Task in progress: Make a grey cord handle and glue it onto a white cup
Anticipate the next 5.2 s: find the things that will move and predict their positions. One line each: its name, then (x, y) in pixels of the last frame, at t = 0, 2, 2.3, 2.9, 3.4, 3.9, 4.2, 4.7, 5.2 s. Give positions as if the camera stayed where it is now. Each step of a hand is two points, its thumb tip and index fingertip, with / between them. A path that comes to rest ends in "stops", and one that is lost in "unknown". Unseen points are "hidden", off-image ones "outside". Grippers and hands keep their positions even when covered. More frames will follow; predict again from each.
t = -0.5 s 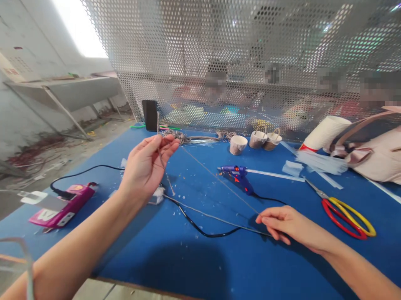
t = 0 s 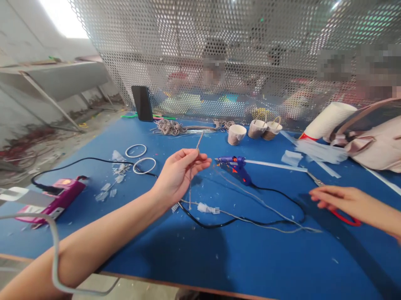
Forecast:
grey cord handle with trailing cord: (193, 158) (220, 162) (202, 163) (234, 168) (243, 174) (260, 180) (262, 182) (258, 181) (264, 179)
blue hot glue gun: (236, 164) (236, 164) (236, 164) (295, 154) (300, 171) (310, 161) (314, 160) (329, 156) (313, 167)
left hand: (198, 152)/(198, 156) (231, 152)/(231, 159) (208, 157)/(209, 159) (240, 164)/(242, 166) (250, 168)/(250, 171) (267, 178)/(263, 184) (271, 182)/(266, 181) (268, 178)/(263, 183) (274, 175)/(271, 180)

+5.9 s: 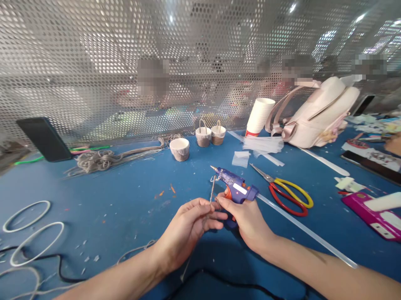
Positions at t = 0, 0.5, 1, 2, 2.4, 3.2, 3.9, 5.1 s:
grey cord handle with trailing cord: (207, 208) (203, 210) (211, 206) (197, 198) (194, 197) (196, 200) stops
blue hot glue gun: (236, 186) (247, 179) (236, 189) (248, 179) (233, 211) (233, 216) (235, 211) (234, 214)
left hand: (213, 206)/(213, 211) (209, 206)/(209, 208) (214, 205)/(215, 215) (202, 195)/(204, 197) (200, 194)/(202, 200) (202, 197)/(204, 205) stops
right hand: (218, 196)/(222, 196) (231, 188)/(228, 188) (215, 201)/(214, 201) (232, 187)/(232, 190) (226, 220)/(229, 226) (226, 220)/(234, 229) stops

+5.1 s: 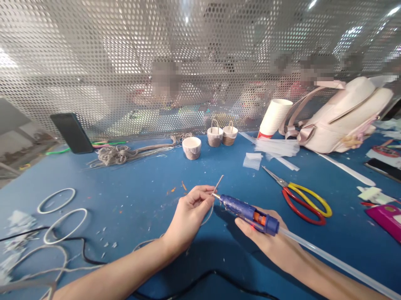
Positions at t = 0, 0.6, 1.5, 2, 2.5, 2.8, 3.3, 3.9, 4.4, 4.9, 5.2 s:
grey cord handle with trailing cord: (209, 197) (209, 197) (203, 195) (210, 202) (205, 198) (204, 197) (204, 198) (208, 201) (207, 204) (200, 207) (195, 205)
blue hot glue gun: (248, 214) (250, 212) (236, 171) stops
left hand: (215, 197)/(217, 205) (214, 196)/(216, 204) (209, 193)/(210, 200) (217, 201)/(218, 210) (211, 195)/(211, 204) (209, 194)/(209, 202) (209, 195)/(209, 202) (214, 201)/(209, 211) (207, 202)/(208, 212) (197, 203)/(194, 213) (188, 203)/(196, 212)
right hand: (239, 217)/(248, 231) (240, 217)/(247, 229) (237, 179)/(240, 178) (220, 203)/(212, 188) (218, 194)/(217, 198) (220, 198)/(217, 202) (222, 198)/(217, 203) (222, 205)/(217, 209) (226, 210)/(219, 216) (215, 194)/(213, 199) (205, 193)/(204, 196)

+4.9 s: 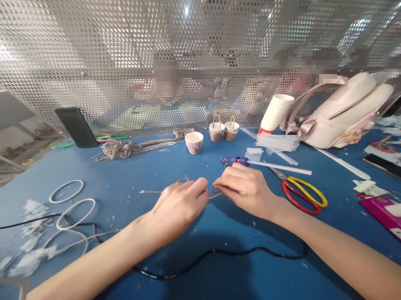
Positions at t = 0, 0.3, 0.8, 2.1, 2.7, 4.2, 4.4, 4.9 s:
grey cord handle with trailing cord: (204, 196) (199, 194) (184, 194) (176, 188) (170, 185) (179, 204) (179, 202) (175, 194)
left hand: (201, 193)/(198, 202) (193, 192)/(200, 200) (177, 192)/(179, 205) (169, 191)/(175, 197) (170, 187)/(176, 192) (179, 207)/(184, 210) (181, 204)/(183, 209) (179, 195)/(179, 199)
right hand: (218, 184)/(215, 189) (209, 184)/(208, 186) (203, 191)/(199, 195) (192, 185)/(185, 188) (188, 200)/(182, 204) (186, 196)/(183, 199) (183, 205)/(182, 205) (183, 201)/(183, 203)

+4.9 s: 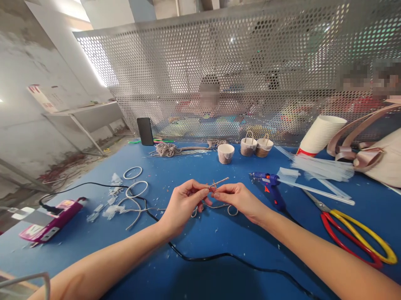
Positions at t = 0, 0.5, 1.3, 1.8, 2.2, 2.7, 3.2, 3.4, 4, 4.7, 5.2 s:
grey cord handle with trailing cord: (207, 188) (207, 188) (212, 198) (207, 189) (213, 194) (221, 210) (211, 204) (211, 203) (217, 198) (218, 202) (216, 204)
blue hot glue gun: (268, 182) (268, 182) (268, 182) (268, 182) (268, 182) (268, 182) (268, 182) (270, 179) (264, 196) (277, 202) (253, 223)
left hand: (211, 190)/(209, 193) (212, 188)/(210, 193) (212, 201)/(214, 209) (212, 190)/(209, 193) (215, 195)/(215, 200) (227, 210)/(223, 207) (215, 202)/(214, 201) (215, 197)/(215, 197) (222, 198)/(220, 202) (221, 202)/(221, 207) (219, 204)/(215, 211)
right hand: (213, 196)/(211, 199) (215, 199)/(213, 203) (216, 195)/(213, 198) (220, 194)/(215, 192) (225, 182)/(226, 188) (229, 182)/(231, 191) (257, 191)/(255, 200) (273, 192)/(279, 196) (257, 207)/(254, 213) (261, 207)/(260, 210) (244, 231)/(248, 239)

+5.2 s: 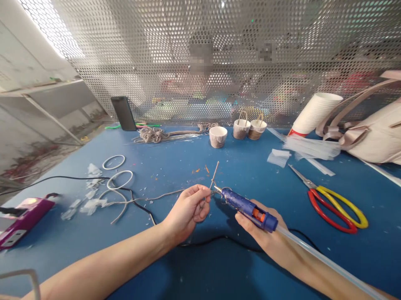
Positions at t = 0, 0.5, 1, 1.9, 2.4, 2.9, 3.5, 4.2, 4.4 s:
left hand: (212, 190)/(207, 198) (213, 192)/(207, 200) (212, 193)/(207, 200) (213, 198)/(208, 195) (214, 195)/(207, 196) (215, 193)/(209, 196) (215, 196)/(207, 197) stops

